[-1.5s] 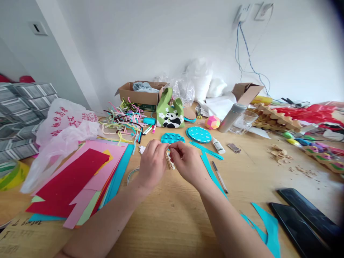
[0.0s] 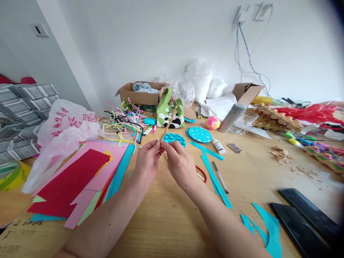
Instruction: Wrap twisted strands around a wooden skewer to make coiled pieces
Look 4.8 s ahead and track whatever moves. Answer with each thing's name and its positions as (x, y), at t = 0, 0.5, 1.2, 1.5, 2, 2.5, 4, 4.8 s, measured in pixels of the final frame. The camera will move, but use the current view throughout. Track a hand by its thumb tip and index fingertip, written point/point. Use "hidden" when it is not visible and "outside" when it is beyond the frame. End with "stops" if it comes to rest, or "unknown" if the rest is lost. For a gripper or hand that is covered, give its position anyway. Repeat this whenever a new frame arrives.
wooden skewer: hidden (205, 166) (205, 164) (204, 164) (204, 163) (204, 164) (192, 140) (193, 140)
tan twisted strand: (169, 124) (172, 125) (183, 134) (181, 136) (182, 137) (183, 137) (176, 164) (167, 147)
left hand: (163, 142)/(161, 142) (165, 142)/(164, 143) (167, 144)/(165, 147) (164, 144)/(162, 149) (169, 147)/(167, 151) (166, 147)/(163, 152) (165, 143)/(163, 153) (167, 142)/(166, 148)
right hand: (169, 152)/(160, 142) (174, 150)/(163, 145) (169, 149)/(168, 148) (166, 150)/(165, 147) (169, 149)/(167, 149) (169, 146)/(169, 148) (164, 148)/(163, 154) (167, 146)/(166, 149)

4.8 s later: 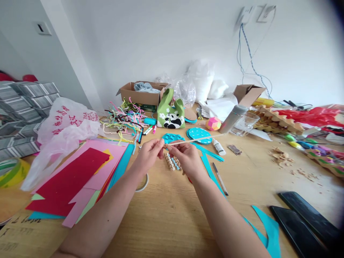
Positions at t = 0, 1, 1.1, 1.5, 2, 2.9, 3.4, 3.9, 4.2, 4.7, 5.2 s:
wooden skewer: (193, 140) (195, 139) (196, 137) (190, 137) (192, 138) (191, 137) stops
left hand: (167, 143)/(166, 148) (166, 147)/(165, 153) (166, 148)/(165, 155) (168, 151)/(166, 154) (166, 149)/(166, 150) (169, 147)/(165, 155) (167, 151)/(169, 149) (169, 149)/(169, 154) (168, 149)/(169, 156) (169, 150)/(171, 149) (166, 148)/(168, 150)

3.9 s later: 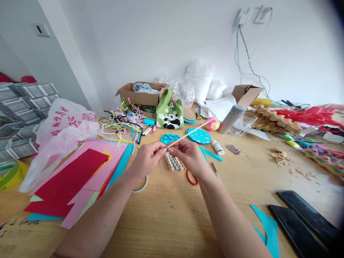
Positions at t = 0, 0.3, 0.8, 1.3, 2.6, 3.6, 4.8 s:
left hand: (167, 150)/(168, 154) (167, 149)/(168, 156) (167, 150)/(169, 150) (165, 148)/(167, 150) (167, 150)/(169, 154) (172, 153)/(172, 148) (170, 151)/(171, 155)

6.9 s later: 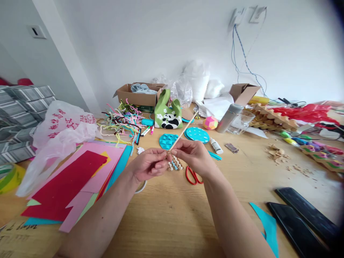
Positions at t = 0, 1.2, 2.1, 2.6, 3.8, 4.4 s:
wooden skewer: (180, 136) (180, 136) (179, 137) (172, 148) (155, 155) (152, 153)
tan twisted strand: (169, 156) (170, 155) (169, 153) (166, 164) (154, 168) (151, 167)
left hand: (169, 154)/(170, 161) (171, 153)/(172, 159) (174, 152)/(172, 157) (169, 162)/(167, 168) (157, 167)/(158, 173) (154, 165)/(154, 170)
right hand: (170, 150)/(171, 154) (171, 150)/(172, 154) (172, 151)/(173, 155) (169, 161)/(169, 165) (156, 165)/(157, 168) (154, 165)/(153, 168)

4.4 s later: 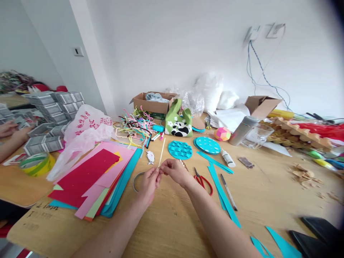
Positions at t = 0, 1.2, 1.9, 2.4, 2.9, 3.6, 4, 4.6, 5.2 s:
left hand: (162, 169)/(162, 174) (160, 168)/(160, 174) (161, 170)/(157, 171) (160, 168)/(155, 171) (161, 168)/(157, 173) stops
right hand: (162, 169)/(161, 171) (161, 168)/(161, 170) (159, 167)/(161, 169) (159, 163)/(158, 168) (159, 164)/(160, 171) (158, 164)/(162, 172) (161, 158)/(159, 169) (158, 163)/(162, 171) (157, 163)/(161, 171)

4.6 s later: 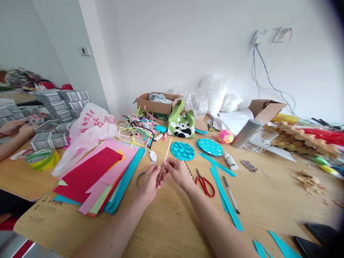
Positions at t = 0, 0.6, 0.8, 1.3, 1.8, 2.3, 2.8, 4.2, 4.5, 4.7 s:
wooden skewer: (165, 160) (165, 160) (166, 160) (166, 159) (165, 160) (165, 161) (169, 160) (178, 161) stops
tan twisted strand: (161, 175) (162, 171) (162, 172) (163, 171) (163, 168) (163, 168) (162, 174) (174, 168) stops
left hand: (164, 166)/(161, 172) (165, 167)/(161, 172) (167, 168)/(161, 173) (165, 166)/(160, 173) (165, 169)/(161, 172) (166, 167)/(160, 173) (162, 165)/(166, 171) (174, 178)/(173, 181) stops
right hand: (161, 162)/(164, 170) (160, 163)/(164, 170) (161, 163)/(164, 170) (163, 160)/(163, 170) (164, 161)/(164, 170) (163, 161)/(164, 171) (165, 159)/(166, 168) (178, 158)/(177, 164) (179, 158)/(178, 164) (181, 157)/(180, 163)

